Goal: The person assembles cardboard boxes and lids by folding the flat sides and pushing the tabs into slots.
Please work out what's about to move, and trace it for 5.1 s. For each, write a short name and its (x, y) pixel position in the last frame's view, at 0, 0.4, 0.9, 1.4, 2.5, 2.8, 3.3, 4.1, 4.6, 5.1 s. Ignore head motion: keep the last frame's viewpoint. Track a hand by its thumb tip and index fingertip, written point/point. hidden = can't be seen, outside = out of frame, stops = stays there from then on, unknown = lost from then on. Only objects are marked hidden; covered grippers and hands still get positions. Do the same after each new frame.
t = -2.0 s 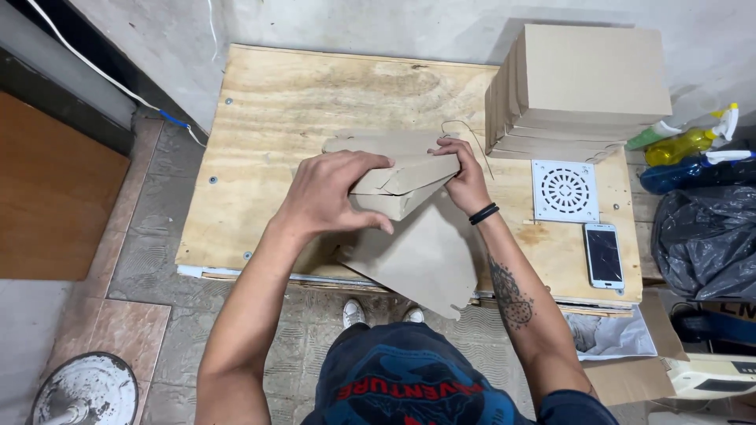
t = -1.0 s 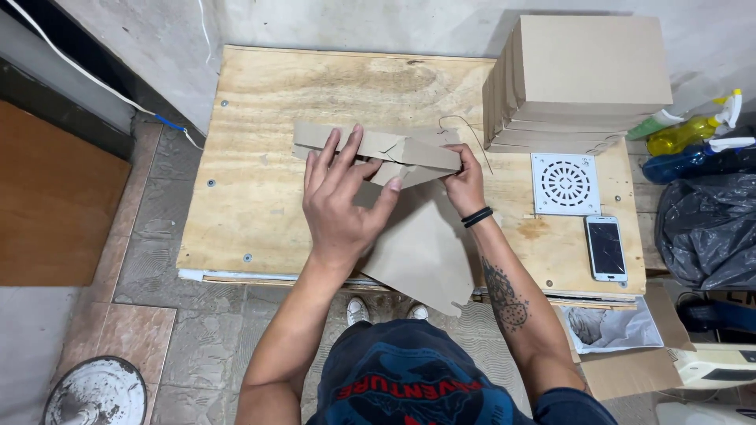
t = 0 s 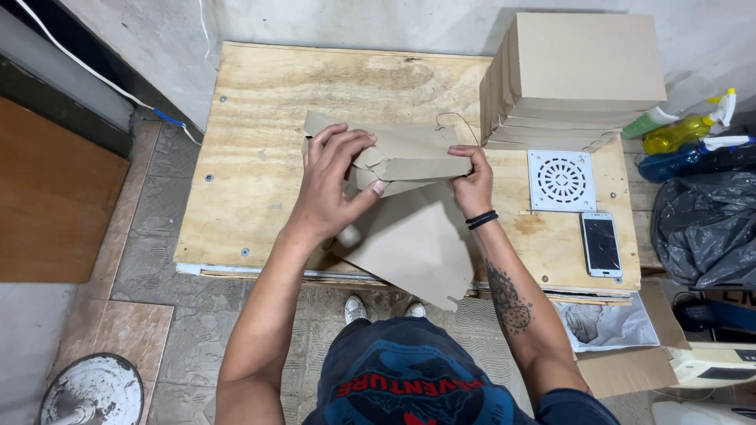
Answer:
cardboard box with lid: (384, 169) (384, 172) (389, 169) (395, 167) (419, 183) (428, 172) (422, 167) (429, 187) (437, 175) (428, 167)
left hand: (381, 189)/(375, 140) (366, 173)/(378, 154) (371, 158)/(382, 136) (406, 193)/(401, 135) (410, 203)/(381, 167) (411, 201)/(374, 163) (422, 192)/(393, 147) (419, 166)/(438, 124) (433, 175)/(446, 133) (422, 183)/(428, 136)
right hand: (442, 168)/(451, 152) (438, 171)/(448, 152) (434, 172)/(448, 154) (425, 179)/(442, 163) (411, 178)/(434, 135) (446, 184)/(514, 118) (425, 201)/(432, 144) (444, 163)/(465, 112) (466, 149)/(470, 111) (460, 139)/(466, 116)

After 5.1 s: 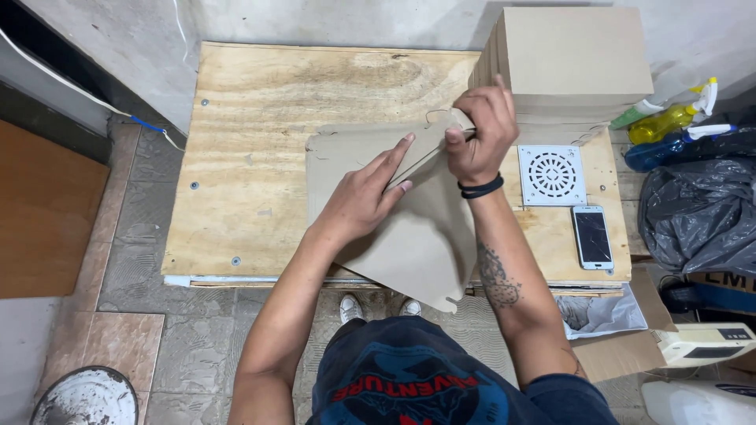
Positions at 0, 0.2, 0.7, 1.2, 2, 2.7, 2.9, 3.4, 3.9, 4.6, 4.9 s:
cardboard box with lid: (416, 168) (426, 149) (423, 147) (401, 159) (393, 172) (394, 163) (390, 156) (388, 146) (386, 140) (387, 150) (394, 153)
left hand: (410, 184)/(414, 136) (371, 193)/(376, 148) (362, 185)/(338, 125) (380, 190)/(363, 142) (366, 180)/(376, 155) (361, 191)/(380, 149) (355, 182)/(375, 144) (345, 157)/(370, 128) (356, 156)/(365, 122) (366, 164)/(367, 154) (373, 186)/(381, 179)
right hand: (447, 139)/(452, 113) (507, 110)/(497, 112) (532, 113)/(503, 116) (469, 116)/(457, 96) (393, 197)/(398, 165) (410, 155)/(398, 147) (405, 155)/(393, 139) (406, 143)/(414, 125) (398, 146)/(401, 123) (451, 137)/(435, 113) (474, 121)/(469, 115)

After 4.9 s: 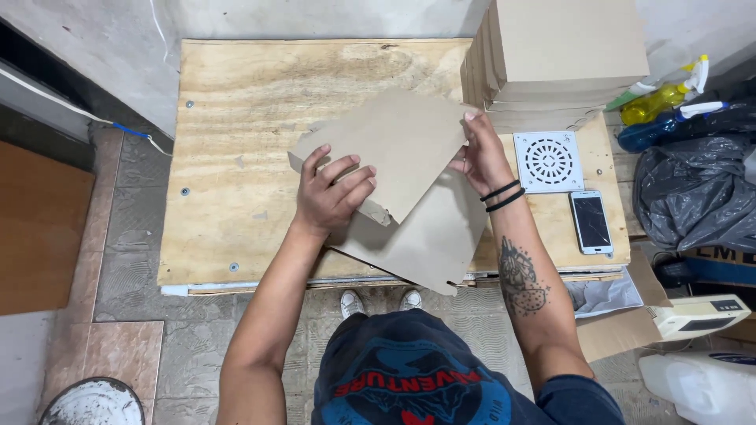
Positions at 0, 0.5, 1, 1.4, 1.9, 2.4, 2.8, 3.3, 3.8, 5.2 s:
cardboard box with lid: (387, 151) (403, 89) (398, 95) (417, 109) (460, 139) (511, 72) (588, 34) (595, 23) (592, 17) hidden
flat die-cut cardboard sheet: (416, 227) (416, 227) (416, 227) (416, 227) (416, 227) (416, 227) (416, 227) (416, 227) (416, 227) (374, 188)
left hand: (368, 188)/(377, 180) (329, 166)/(327, 127) (332, 144)/(313, 112) (340, 152)/(333, 122) (355, 120)/(362, 101) (485, 105)/(467, 93) (596, 112)/(560, 112) (533, 56)/(523, 39) (500, 73)/(485, 51) (311, 157)/(309, 146)
right hand: (468, 114)/(461, 108) (478, 127)/(493, 100) (484, 141)/(486, 121) (490, 163)/(497, 143) (568, 134)/(561, 118) (661, 99)/(621, 80) (668, 64)/(680, 41) (654, 33)/(666, 22) (665, 60)/(693, 40) (446, 135)/(446, 126)

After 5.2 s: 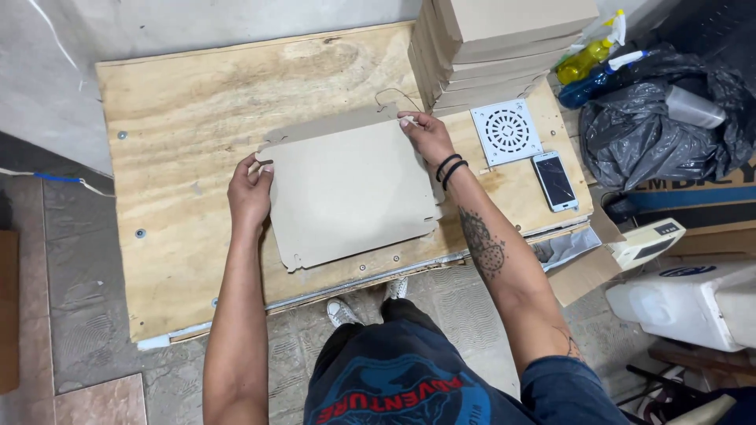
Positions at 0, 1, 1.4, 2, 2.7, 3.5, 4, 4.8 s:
flat die-cut cardboard sheet: (352, 191) (350, 201) (349, 199) (356, 187) (357, 203) (352, 214) (355, 216) (357, 203)
left hand: (267, 167)/(261, 156) (273, 173)/(260, 159) (273, 173)/(258, 157) (287, 158)/(265, 136) (317, 160)/(324, 153) (309, 186)/(322, 173) (326, 184)/(339, 164) (314, 179)/(298, 145)
right hand: (401, 121)/(399, 112) (395, 122)/(386, 113) (372, 110)/(356, 92) (365, 135)/(356, 127) (378, 151)/(361, 143) (382, 172)/(365, 164) (379, 172)/(359, 162) (381, 154)/(375, 153)

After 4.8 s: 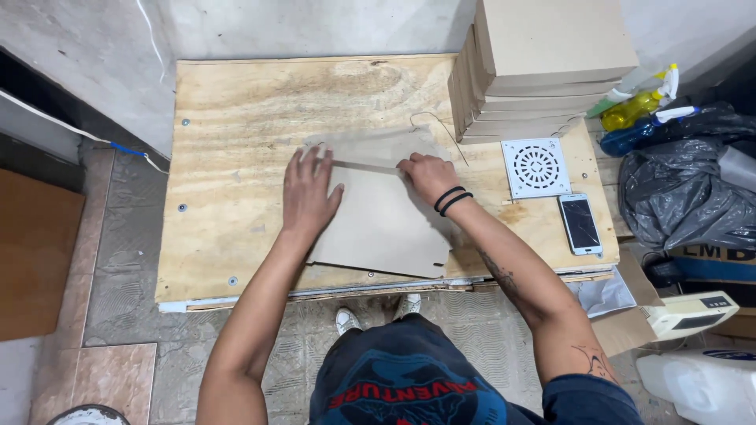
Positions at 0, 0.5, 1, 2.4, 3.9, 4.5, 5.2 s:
flat die-cut cardboard sheet: (378, 216) (379, 222) (381, 237) (373, 253) (377, 222) (375, 228) (380, 239)
left hand: (339, 185)/(330, 153) (331, 179)/(329, 161) (365, 175)/(372, 163) (354, 204)/(370, 194) (355, 186)/(363, 172) (347, 184)/(373, 181) (360, 211)/(377, 204)
right hand: (407, 173)/(402, 171) (430, 206)/(429, 202) (399, 175)/(384, 164) (396, 207)/(383, 193) (403, 177)/(388, 156) (407, 184)/(387, 180) (410, 212)/(391, 202)

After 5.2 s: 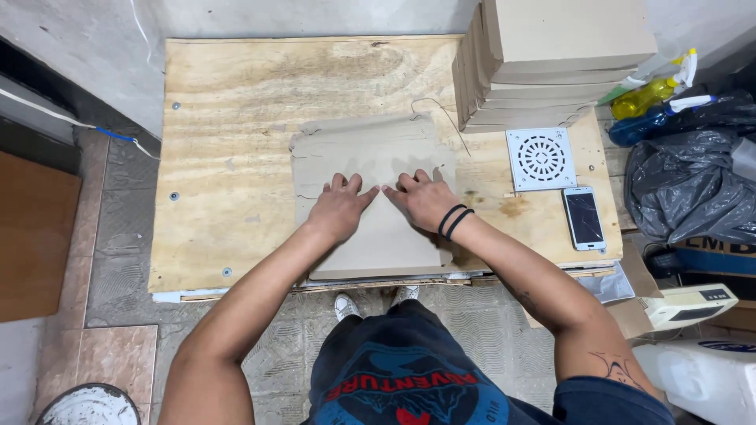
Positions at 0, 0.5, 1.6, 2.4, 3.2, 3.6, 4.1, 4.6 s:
flat die-cut cardboard sheet: (378, 230) (378, 231) (380, 227) (377, 230) (376, 214) (384, 225) (384, 227) (381, 236)
left hand: (357, 202)/(375, 194) (356, 197)/(367, 188) (365, 207)/(376, 184) (363, 212)/(377, 189) (322, 186)/(313, 164) (351, 170)/(359, 153) (358, 164)/(362, 153) (366, 176)/(366, 162)
right hand: (409, 204)/(390, 192) (396, 200)/(392, 192) (398, 207)/(387, 183) (400, 208)/(389, 184) (431, 187)/(425, 189) (425, 173)/(424, 156) (399, 162)/(385, 152) (410, 172)/(394, 162)

